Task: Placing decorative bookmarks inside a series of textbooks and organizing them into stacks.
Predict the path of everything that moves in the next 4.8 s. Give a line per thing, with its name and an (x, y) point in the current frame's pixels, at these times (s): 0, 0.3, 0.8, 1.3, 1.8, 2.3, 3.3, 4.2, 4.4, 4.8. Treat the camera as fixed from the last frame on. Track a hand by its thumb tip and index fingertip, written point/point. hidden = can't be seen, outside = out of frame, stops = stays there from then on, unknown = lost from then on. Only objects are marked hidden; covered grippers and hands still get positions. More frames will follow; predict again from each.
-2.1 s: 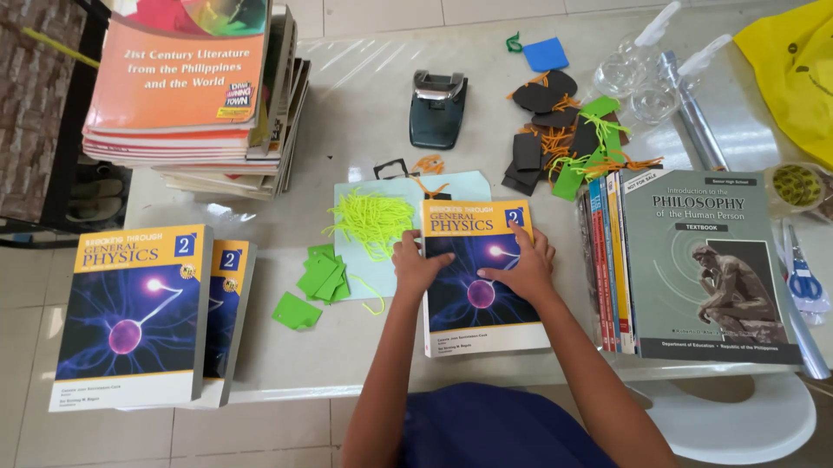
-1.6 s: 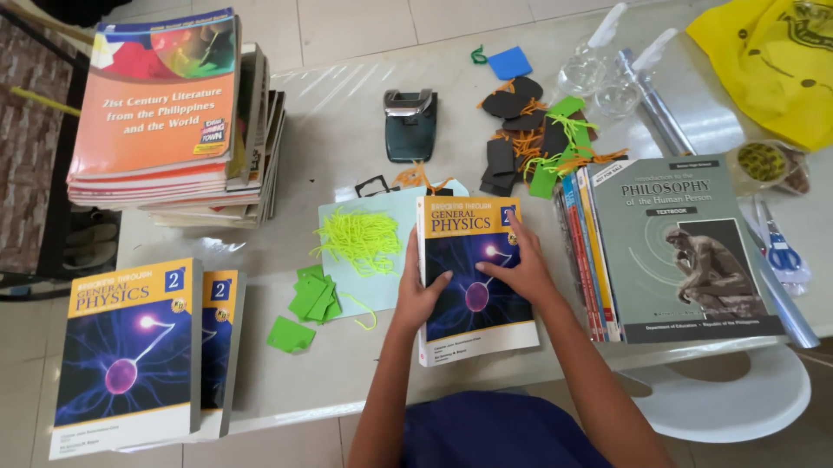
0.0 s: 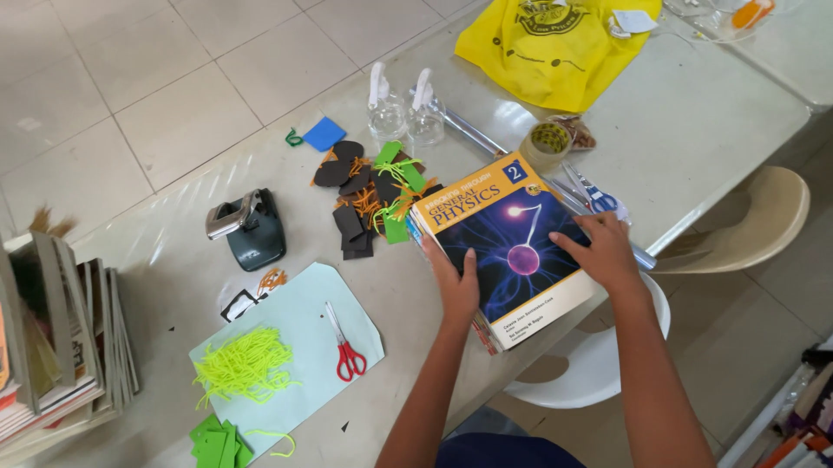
General Physics 2 textbook: outside outside outside outside outside outside outside (245, 410) (277, 388) (330, 363)
left hand: (471, 252)/(428, 235) (473, 246)/(428, 232) (460, 247)/(419, 231) (334, 288)/(278, 276) (190, 401)/(117, 407) outside outside (230, 420)/(201, 437) (261, 399)/(231, 415) (312, 373)/(285, 389)
right hand: (555, 238)/(576, 222) (554, 226)/(574, 218) (507, 228)/(532, 194) (343, 276)/(349, 222) (169, 407)/(146, 348) outside outside (273, 368)/(298, 344) (305, 350)/(329, 331) (353, 332)/(374, 316)

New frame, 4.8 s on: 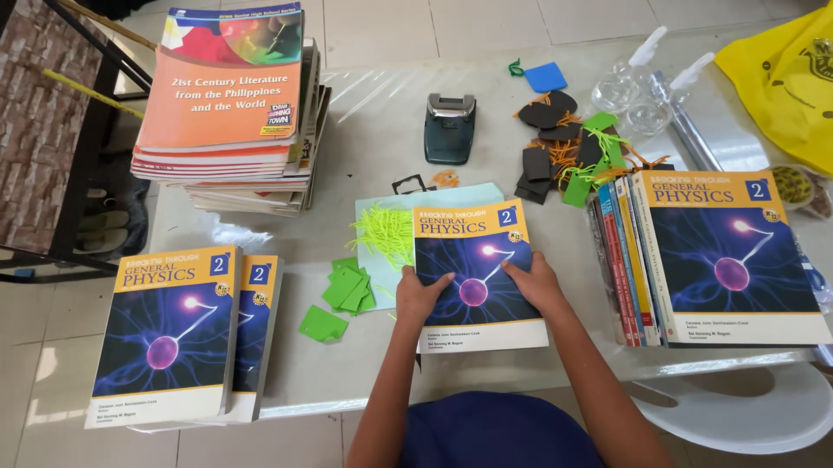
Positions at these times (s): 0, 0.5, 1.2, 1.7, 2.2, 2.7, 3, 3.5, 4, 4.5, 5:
General Physics 2 textbook: (478, 276) (482, 276) (488, 276) (488, 276) (488, 276) (488, 276) (488, 276) (488, 276) (483, 277) (490, 274) (431, 281)
green bookmark with neon yarn: (577, 190) (577, 190) (577, 190) (582, 183) (563, 195) (535, 223) (520, 230) (522, 235) (548, 229) (518, 214) (430, 226)
left hand: (453, 277)/(418, 278) (450, 282)/(419, 288) (524, 216)/(508, 202) (555, 203)/(555, 195) (562, 188)/(555, 192) (528, 208)/(527, 209) (516, 205)/(513, 211) (508, 211)/(507, 219) (541, 257)/(504, 216) (450, 246)/(451, 214) (354, 274)/(347, 245)
right hand: (504, 263)/(522, 260) (513, 258)/(526, 262) (544, 210)/(556, 201) (566, 201)/(591, 176) (554, 203)/(570, 186) (542, 199)/(545, 197) (532, 207)/(529, 212) (531, 230)/(540, 207) (555, 227)/(556, 220) (522, 220)/(527, 197) (433, 233)/(430, 209)

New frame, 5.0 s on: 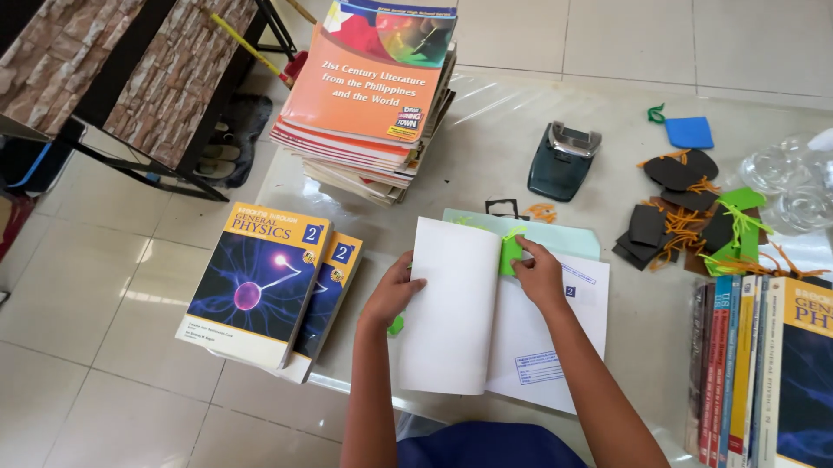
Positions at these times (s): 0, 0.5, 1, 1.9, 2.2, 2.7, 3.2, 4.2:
General Physics 2 textbook: (501, 316) (511, 317) (540, 320) (535, 303) (533, 305) (555, 304) (638, 278) outside
green bookmark with neon yarn: (512, 255) (514, 248) (511, 238) (507, 220) (507, 220) (538, 211) (597, 139) (822, 236)
left hand: (425, 283)/(425, 251) (452, 273)/(456, 250) (506, 276)/(506, 256) (518, 272)/(480, 244) (516, 275)/(468, 261) (525, 310)/(505, 242) (591, 286)/(582, 210) (804, 345)/(765, 291)
right hand: (512, 264)/(517, 238) (508, 261)/(513, 232) (560, 245)/(560, 236) (526, 292)/(543, 267) (526, 297)/(540, 269) (542, 293)/(558, 266) (683, 282)/(673, 266) outside

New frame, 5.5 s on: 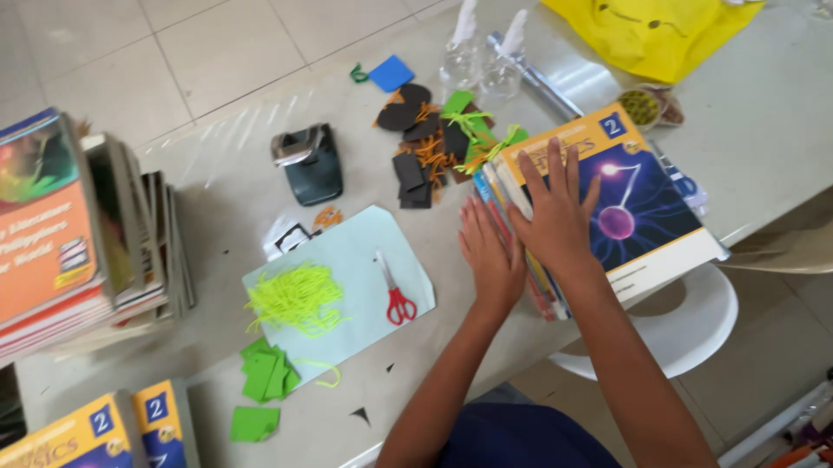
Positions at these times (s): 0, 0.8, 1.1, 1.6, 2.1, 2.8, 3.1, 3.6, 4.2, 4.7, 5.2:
General Physics 2 textbook: (72, 439) (72, 439) (72, 439) outside (181, 450) (348, 346) (404, 321) (423, 314) stops
left hand: (519, 234)/(476, 202) (174, 399)/(71, 418) outside outside (153, 467)/outside (325, 350)/(281, 348) (377, 326)/(341, 322) (392, 333)/(364, 324) (421, 228)/(403, 208) (431, 200)/(409, 178) (401, 189)/(396, 184)
right hand: (509, 209)/(524, 157) (177, 415)/(148, 351) outside/(69, 437) outside/(106, 422) (188, 423)/(219, 378) (364, 324)/(391, 293) (417, 299)/(445, 273) (441, 290)/(463, 262) (425, 226)/(429, 195) (435, 210)/(431, 191) (430, 192)/(433, 180)

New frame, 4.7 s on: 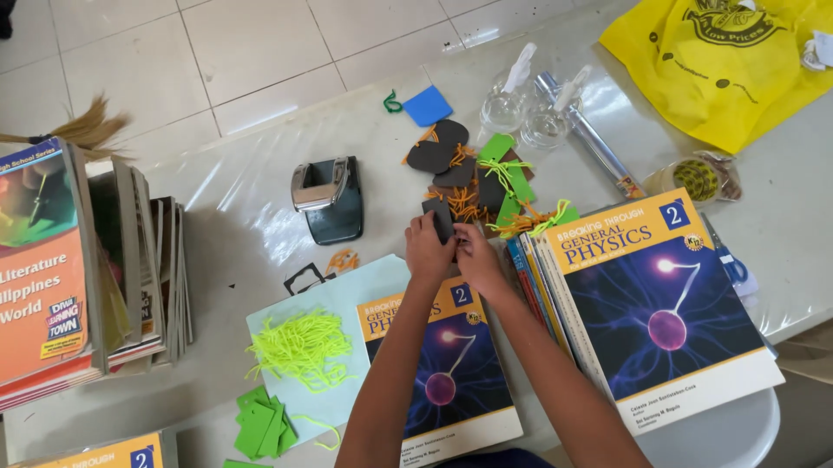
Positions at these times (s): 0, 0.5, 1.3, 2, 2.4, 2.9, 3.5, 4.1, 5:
General Physics 2 textbook: (440, 373) (440, 373) (440, 373) (440, 373) (440, 373) (418, 372) (374, 395) (358, 399) (424, 366)
black bookmark with orange yarn: (439, 218) (422, 224) (402, 323) (423, 320) (460, 309) (462, 300) (386, 317) (352, 322) (356, 297)
left hand: (453, 239)/(431, 212) (421, 230)/(416, 222) (390, 295)/(390, 286) (390, 298)/(397, 296) (493, 343)/(442, 306) (445, 342)/(432, 297) (275, 401)/(269, 371) (257, 406)/(257, 377) (376, 330)/(342, 318)
right hand: (455, 249)/(453, 227) (452, 235)/(457, 223) (408, 287)/(404, 277) (426, 316)/(435, 283) (466, 308)/(478, 280) (471, 313)/(471, 286) (398, 326)/(390, 300) (362, 330)/(351, 306) (439, 270)/(433, 277)

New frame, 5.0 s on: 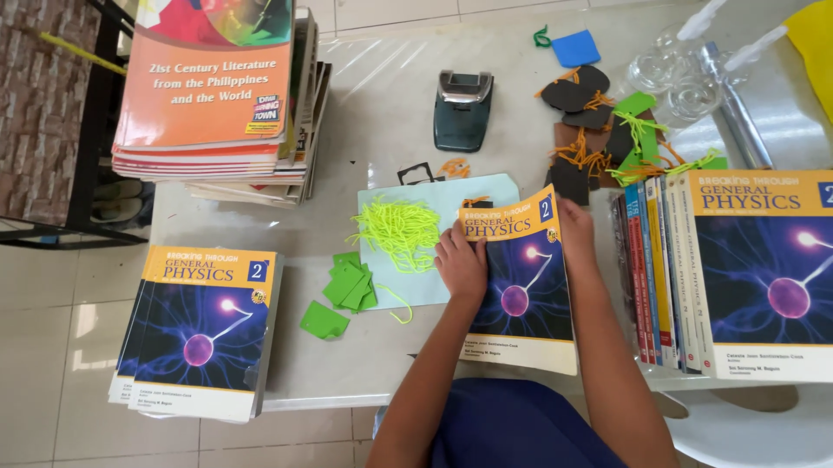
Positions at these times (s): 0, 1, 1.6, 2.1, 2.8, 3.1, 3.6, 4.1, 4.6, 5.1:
General Physics 2 textbook: (519, 286) (522, 283) (533, 282) (631, 227) outside outside outside outside outside hidden
black bookmark with orange yarn: (479, 204) (479, 204) (504, 186) (525, 115) hidden hidden hidden hidden hidden hidden
left hand: (484, 240)/(456, 222) (491, 236)/(441, 226) (504, 273)/(491, 232) (551, 228)/(534, 189) (741, 243)/(704, 202) (738, 239)/(684, 193) (762, 229)/(701, 184) (758, 233)/(691, 185) (544, 209)/(494, 171) (366, 249)/(308, 224)
right hand: (556, 202)/(545, 209) (522, 255)/(534, 226) (547, 240)/(568, 213) (677, 249)/(681, 211) outside outside outside (796, 238)/(815, 203) (549, 206)/(564, 164) (356, 256)/(361, 200)

